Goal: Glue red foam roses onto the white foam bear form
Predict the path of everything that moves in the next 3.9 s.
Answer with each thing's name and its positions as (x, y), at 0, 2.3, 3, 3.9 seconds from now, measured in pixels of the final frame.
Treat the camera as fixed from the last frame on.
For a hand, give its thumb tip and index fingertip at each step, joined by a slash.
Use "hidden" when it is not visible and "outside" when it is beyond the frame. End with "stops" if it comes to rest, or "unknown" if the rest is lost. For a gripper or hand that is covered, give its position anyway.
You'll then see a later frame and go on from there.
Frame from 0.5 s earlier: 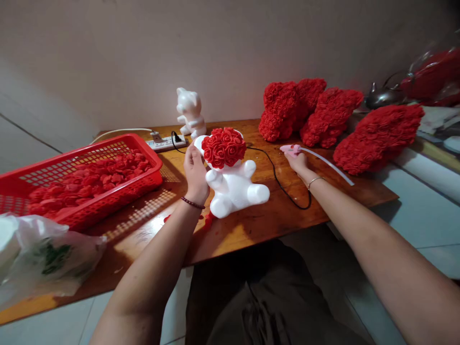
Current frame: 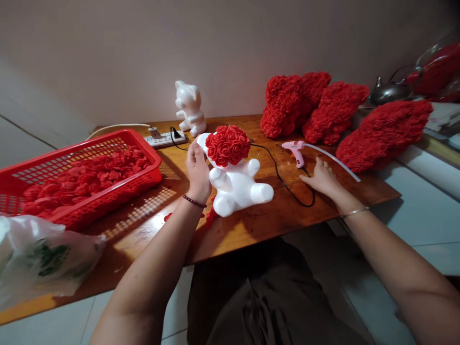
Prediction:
white foam bear with rose-covered head: (234, 172) (251, 190) (245, 192) (244, 193)
red foam rose: hidden (176, 143) (255, 185) (250, 182)
left hand: (191, 144)/(203, 139) (188, 148)/(177, 144) (252, 186)/(253, 185) (250, 184)/(247, 186)
right hand: (300, 175)/(317, 157) (254, 149)/(253, 158) (251, 157)/(257, 164) (250, 157)/(257, 165)

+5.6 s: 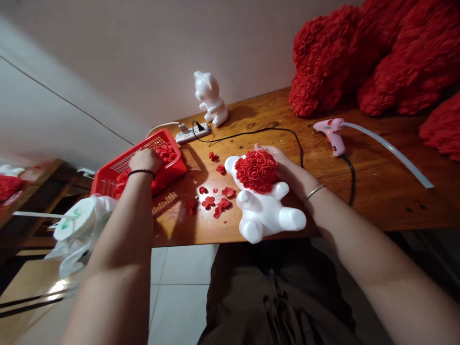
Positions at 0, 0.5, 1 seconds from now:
red foam rose: hidden (198, 160) (236, 186)

